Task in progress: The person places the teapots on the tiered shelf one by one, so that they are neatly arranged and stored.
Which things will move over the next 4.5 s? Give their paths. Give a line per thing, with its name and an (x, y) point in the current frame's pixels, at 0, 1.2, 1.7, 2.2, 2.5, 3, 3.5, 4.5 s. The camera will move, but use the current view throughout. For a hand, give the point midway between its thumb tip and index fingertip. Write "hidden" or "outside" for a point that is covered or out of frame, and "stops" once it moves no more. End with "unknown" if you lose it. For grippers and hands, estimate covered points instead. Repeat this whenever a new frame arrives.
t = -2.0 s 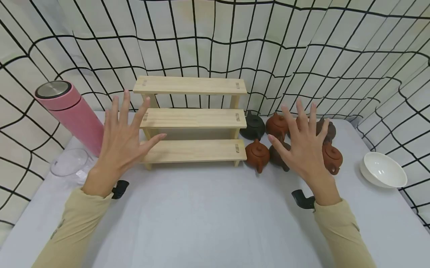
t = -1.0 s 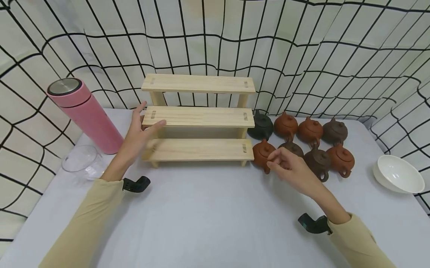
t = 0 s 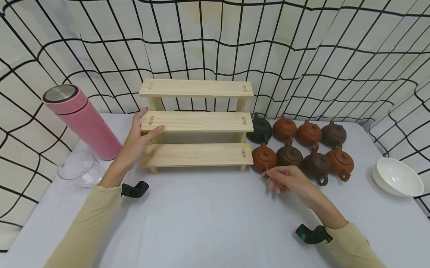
red clay teapot: (264, 158) (264, 157) (264, 157) (269, 152) (265, 149) (238, 131) (198, 114) (166, 78)
right hand: (257, 174) (254, 175) (257, 174) (266, 170) (267, 167) (245, 151) (207, 132) (165, 92)

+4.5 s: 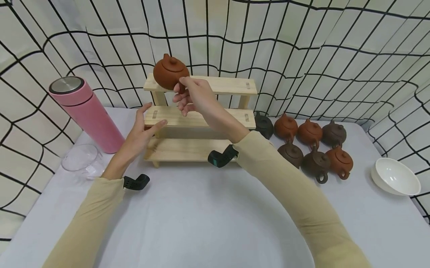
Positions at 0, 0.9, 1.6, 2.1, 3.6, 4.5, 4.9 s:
right hand: (169, 87) (158, 84) (160, 80) (172, 111) (282, 170) stops

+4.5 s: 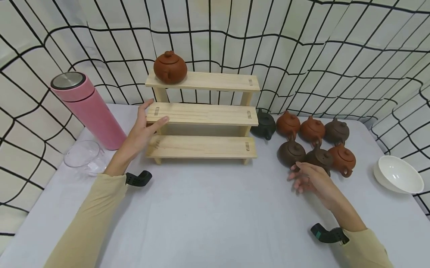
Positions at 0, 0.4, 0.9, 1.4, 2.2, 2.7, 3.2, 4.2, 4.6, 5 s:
dark brown clay teapot: (291, 153) (292, 152) (292, 153) (299, 149) (253, 80) (220, 59) (215, 61) (209, 69) stops
right hand: (283, 167) (282, 167) (284, 167) (292, 165) (262, 99) (225, 76) (213, 75) (199, 79) (201, 78) (211, 100)

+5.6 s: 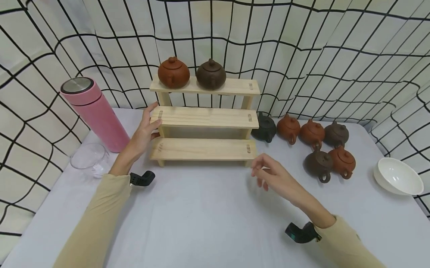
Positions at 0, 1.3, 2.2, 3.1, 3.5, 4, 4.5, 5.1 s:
dark brown clay teapot: (318, 163) (318, 163) (319, 162) (313, 156) (289, 136) (258, 109) (245, 82) (244, 76)
right hand: (246, 167) (311, 176) (311, 177) (305, 174) (285, 157) (257, 129) (241, 98) (239, 86)

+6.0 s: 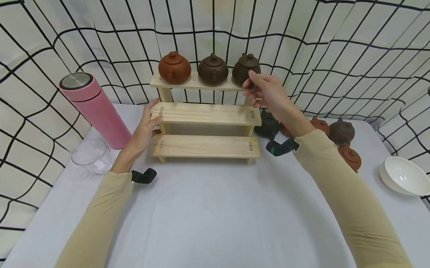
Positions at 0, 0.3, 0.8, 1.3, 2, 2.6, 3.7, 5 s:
red clay teapot: (351, 158) (351, 158) (351, 158) (351, 158) (351, 158) (351, 158) (341, 162) (274, 132)
right hand: (238, 81) (239, 81) (261, 85) (312, 116) (346, 168) (345, 176) (334, 169) (287, 146)

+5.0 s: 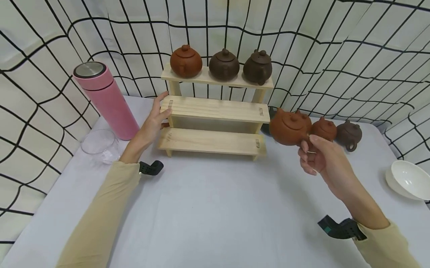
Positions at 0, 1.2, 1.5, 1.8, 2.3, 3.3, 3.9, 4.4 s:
red clay teapot: (290, 127) (197, 101) (188, 100) stops
right hand: (297, 144) (198, 114) (190, 114) (186, 114) (180, 113) (180, 115) (229, 128) (273, 130)

